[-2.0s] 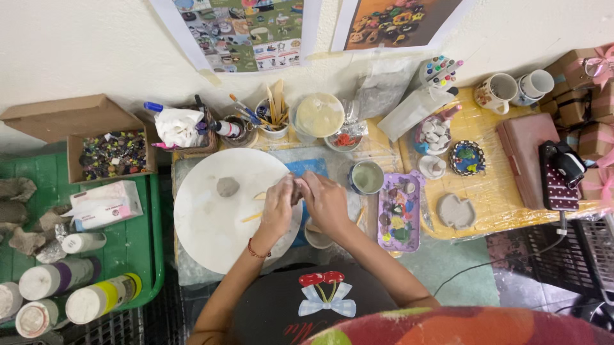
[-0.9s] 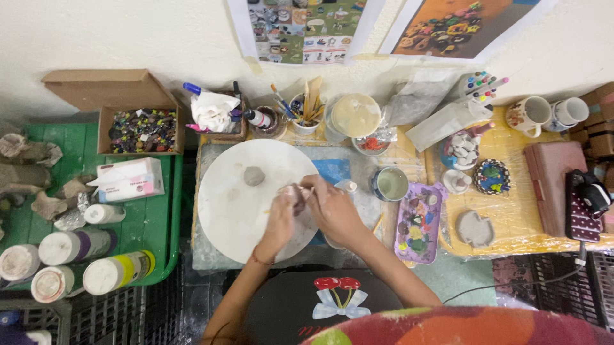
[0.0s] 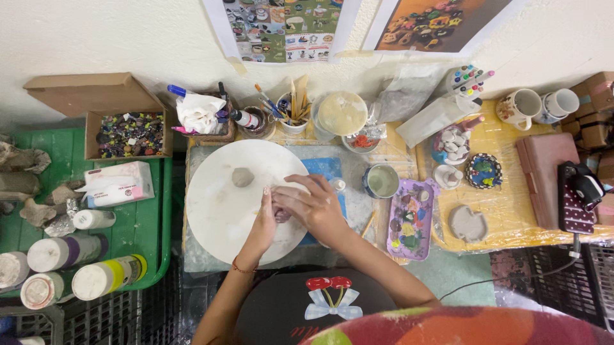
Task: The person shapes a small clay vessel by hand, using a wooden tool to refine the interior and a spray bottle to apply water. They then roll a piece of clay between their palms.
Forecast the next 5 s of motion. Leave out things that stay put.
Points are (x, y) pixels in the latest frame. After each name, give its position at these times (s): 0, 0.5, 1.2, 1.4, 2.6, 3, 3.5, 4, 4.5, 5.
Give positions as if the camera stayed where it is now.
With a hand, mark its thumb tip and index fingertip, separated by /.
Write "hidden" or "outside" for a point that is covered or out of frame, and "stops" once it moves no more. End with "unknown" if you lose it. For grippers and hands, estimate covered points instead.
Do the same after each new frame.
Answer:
small piece of gray clay: (279, 210) (269, 207) (269, 210) (273, 215) (245, 210) (235, 214) (226, 210) (240, 206) (243, 204) (268, 214)
left hand: (264, 191)/(288, 203) (254, 200)/(278, 210) (254, 205)/(278, 195) (257, 208)/(278, 193) (234, 213)/(251, 210) (225, 209)/(242, 221) (216, 212)/(232, 202) (229, 202)/(251, 213) (231, 198)/(256, 198) (261, 210)/(269, 203)
right hand: (288, 209)/(276, 198) (279, 218)/(267, 203) (278, 224)/(271, 199) (278, 222)/(275, 203) (257, 212)/(255, 186) (252, 203)/(256, 188) (247, 207)/(256, 193) (255, 210)/(254, 197) (257, 214)/(254, 204) (277, 215)/(282, 214)

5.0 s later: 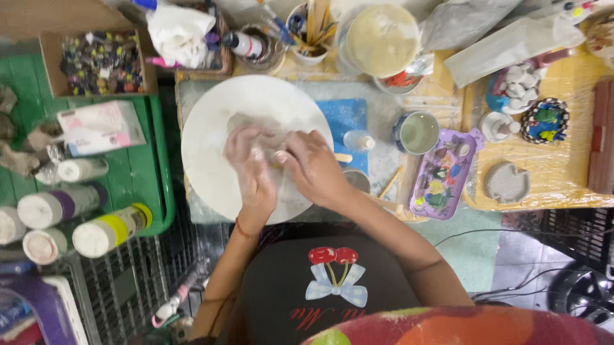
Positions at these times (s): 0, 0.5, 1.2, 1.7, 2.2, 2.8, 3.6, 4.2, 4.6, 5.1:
small piece of gray clay: (270, 155) (304, 150) (310, 172) (328, 168) (318, 161) hidden hidden hidden hidden hidden
wooden modeling tool with serrated end: (384, 203) (372, 197) (360, 191) (370, 194) (364, 182) (385, 184) (358, 159) (350, 160) stops
small clear spray bottle: (358, 141) (358, 141) (358, 141) (358, 141) (358, 141) (471, 195) (393, 203) (378, 199) stops
left hand: (259, 152)/(271, 140) (293, 156)/(306, 152) (320, 174)/(319, 171) (329, 166)/(339, 161) (307, 160)/(324, 158) (375, 185)/(372, 175) (356, 168)/(354, 165) (348, 167)/(351, 163) stops
right hand: (280, 156)/(287, 155) (307, 161)/(316, 161) (374, 199)/(398, 189) (375, 198)/(384, 190) (370, 163)/(390, 144) (501, 202)/(496, 170) (378, 210)/(385, 182) (367, 205)/(358, 187) (369, 200)/(363, 186) (369, 196)/(369, 182)

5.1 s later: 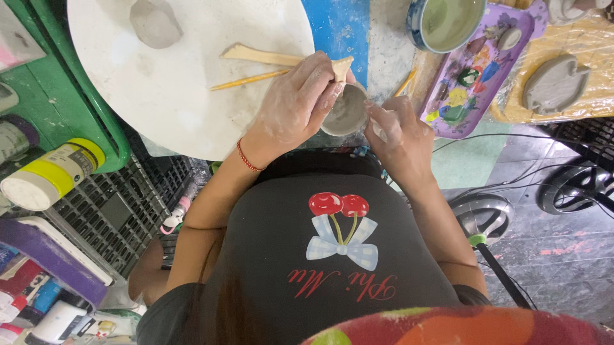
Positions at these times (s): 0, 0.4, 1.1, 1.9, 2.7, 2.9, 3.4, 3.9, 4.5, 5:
wooden modeling tool with serrated end: (341, 73) (342, 77) (354, 104) (355, 122) (351, 127) (344, 135) (354, 127) (361, 131) (364, 128) (362, 140)
small clear spray bottle: (383, 127) (404, 120) (349, 35) stops
left hand: (340, 85)/(345, 77) (341, 87)/(347, 77) (345, 112)/(344, 96) (330, 135)/(333, 76) (332, 142)/(333, 79) stops
right hand: (368, 120)/(369, 102) (381, 116)/(407, 97) (361, 65)/(407, 9) (352, 121)/(363, 119) (339, 132)/(351, 124) (335, 153)/(343, 136) (345, 150)/(352, 136) (357, 139)/(364, 134) (359, 140)/(364, 135) (363, 139)/(368, 135)

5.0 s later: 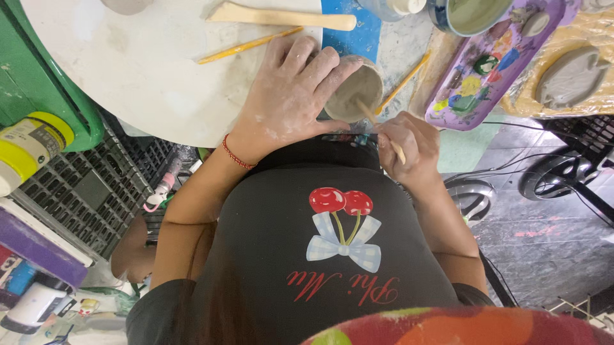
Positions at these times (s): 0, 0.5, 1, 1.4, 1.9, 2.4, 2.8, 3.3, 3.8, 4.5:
wooden modeling tool with serrated end: (380, 128) (385, 116) (368, 118) (374, 116) (373, 118) (384, 118) (381, 112) (385, 124) (381, 117) (404, 116)
left hand: (344, 128)/(350, 61) (343, 131)/(344, 63) (339, 129)/(349, 62) (339, 129)/(350, 62) (345, 129)/(353, 62) (345, 128)/(351, 60) (348, 127)/(350, 55) (347, 128)/(347, 56) (341, 133)/(349, 62) (350, 151)/(359, 68)
right hand: (379, 127)/(386, 124) (381, 116)/(386, 115) (360, 131)/(371, 119) (363, 129)/(373, 119) (372, 129)/(376, 120) (369, 123)/(382, 116) (359, 125)/(376, 115) (364, 135)/(383, 119) (365, 130)/(384, 118) (444, 102)/(424, 110)

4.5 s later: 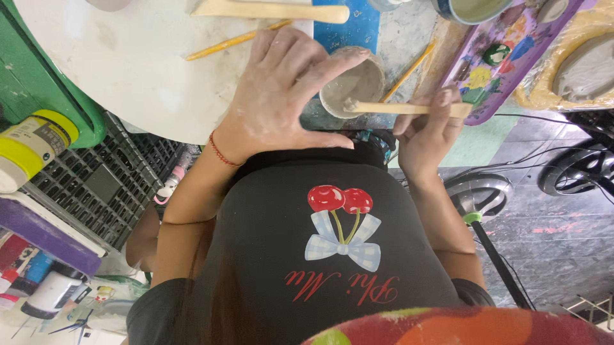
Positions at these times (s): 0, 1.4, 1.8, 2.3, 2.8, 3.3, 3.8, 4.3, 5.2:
wooden modeling tool with serrated end: (407, 109) (412, 153) (413, 151) (399, 108) (395, 101) (400, 98) (384, 96) (384, 92) (413, 115)
left hand: (347, 147)/(353, 59) (361, 122)/(368, 90) (353, 112)/(367, 99) (358, 116)/(349, 98) (321, 88)/(336, 61) (326, 91)/(336, 66) (335, 78)/(343, 65) (315, 116)/(321, 72) (348, 132)/(350, 101)
right hand: (449, 94)/(428, 103) (414, 169)/(426, 155) (417, 156)/(426, 154) (405, 102)/(408, 105) (406, 82)/(404, 95) (421, 94)/(419, 99) (388, 92)/(391, 93) (405, 81)/(394, 90) (452, 108)/(432, 113)

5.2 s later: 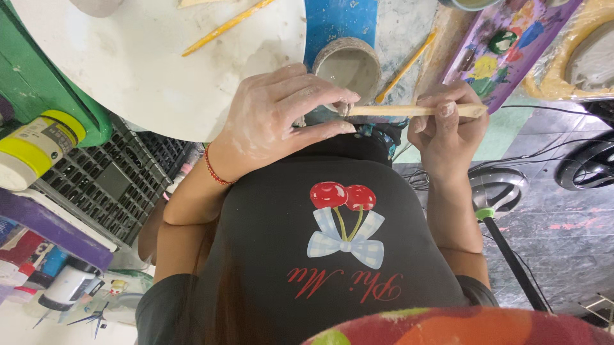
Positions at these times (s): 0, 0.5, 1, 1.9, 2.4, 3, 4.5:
small piece of gray clay: hidden (286, 120) (282, 113) (275, 101) (283, 109) (271, 122) (312, 103)
wooden modeling tool with serrated end: (413, 111) (430, 119) (423, 144) (393, 115) (364, 101) (326, 83) (382, 95)
left hand: (346, 129)/(346, 97) (340, 133)/(340, 111) (347, 125)/(352, 100) (333, 105)/(334, 76) (334, 123)/(335, 54) (310, 135)/(311, 66) (315, 131)/(323, 108)
right hand: (451, 104)/(431, 110) (474, 111)/(448, 117) (423, 155)/(443, 149) (390, 123)/(405, 115) (335, 121)/(351, 92) (336, 95)/(343, 86) (322, 118)/(320, 110)

